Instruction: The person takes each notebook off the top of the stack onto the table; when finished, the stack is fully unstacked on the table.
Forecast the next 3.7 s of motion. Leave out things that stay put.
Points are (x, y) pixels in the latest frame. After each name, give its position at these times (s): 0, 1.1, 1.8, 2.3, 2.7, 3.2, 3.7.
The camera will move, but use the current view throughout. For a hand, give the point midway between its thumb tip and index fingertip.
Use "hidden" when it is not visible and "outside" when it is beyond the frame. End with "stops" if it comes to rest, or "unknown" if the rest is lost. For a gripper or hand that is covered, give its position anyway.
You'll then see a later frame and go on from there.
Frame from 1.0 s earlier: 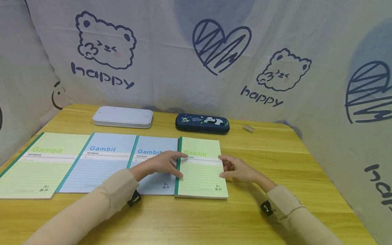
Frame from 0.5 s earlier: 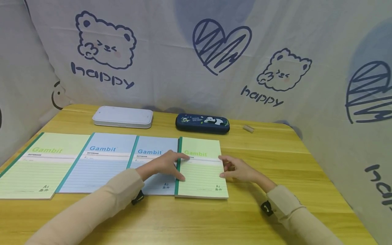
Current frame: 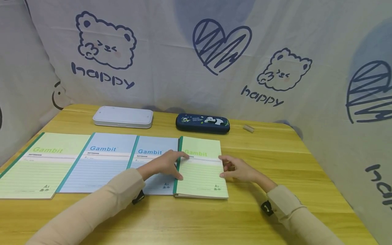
green Gambit notebook: (201, 166) (189, 167) (180, 168) (165, 175) (154, 178) (123, 184) (99, 210)
left hand: (186, 165) (178, 163) (170, 166) (160, 169) (145, 168) (116, 166) (101, 185)

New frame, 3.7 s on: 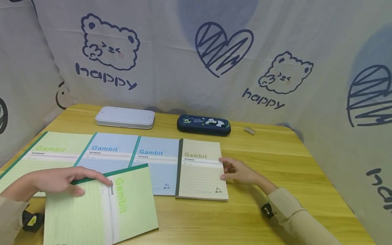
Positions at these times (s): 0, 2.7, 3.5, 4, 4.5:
green Gambit notebook: (101, 208) (40, 224) stops

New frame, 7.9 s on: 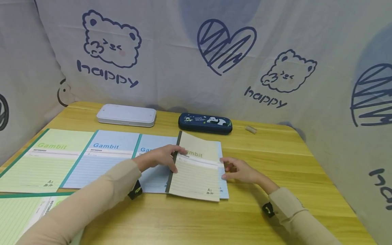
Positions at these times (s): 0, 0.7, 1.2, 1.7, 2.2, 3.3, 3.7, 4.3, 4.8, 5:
beige Gambit notebook: (195, 167) (174, 169) (159, 186) (151, 209) (139, 222) (132, 226) stops
blue Gambit notebook: (223, 178) (223, 178) (223, 178) (223, 178) (223, 178) (223, 178) (223, 178) (223, 178) (223, 178) (201, 168)
left hand: (182, 160) (164, 161) (155, 160) (150, 180) (143, 193) (141, 190) (151, 173) (169, 164) (176, 163) (177, 163)

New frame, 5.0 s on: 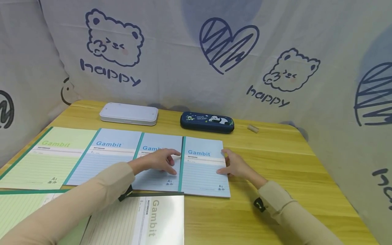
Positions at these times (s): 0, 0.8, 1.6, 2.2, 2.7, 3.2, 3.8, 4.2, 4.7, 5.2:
blue Gambit notebook: (204, 166) (214, 164) (231, 160) (248, 160) (252, 164) (246, 167) stops
right hand: (217, 158) (226, 156) (244, 150) (261, 152) (263, 156) (258, 163) (251, 158) (235, 155) (224, 156) (218, 157)

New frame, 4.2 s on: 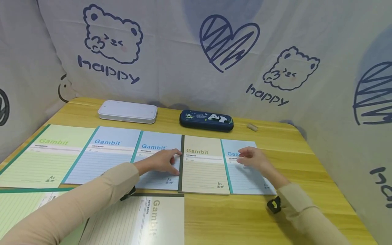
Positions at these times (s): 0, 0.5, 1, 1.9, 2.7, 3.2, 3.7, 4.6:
right hand: (235, 154) (223, 154) (218, 156) (216, 153) (215, 151) (219, 151) stops

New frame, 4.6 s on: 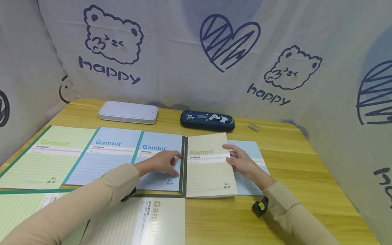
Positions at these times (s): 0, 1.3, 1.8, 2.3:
beige Gambit notebook: (210, 165) (269, 151) (287, 155) (297, 163)
right hand: (222, 150) (279, 138) (294, 140) (301, 147)

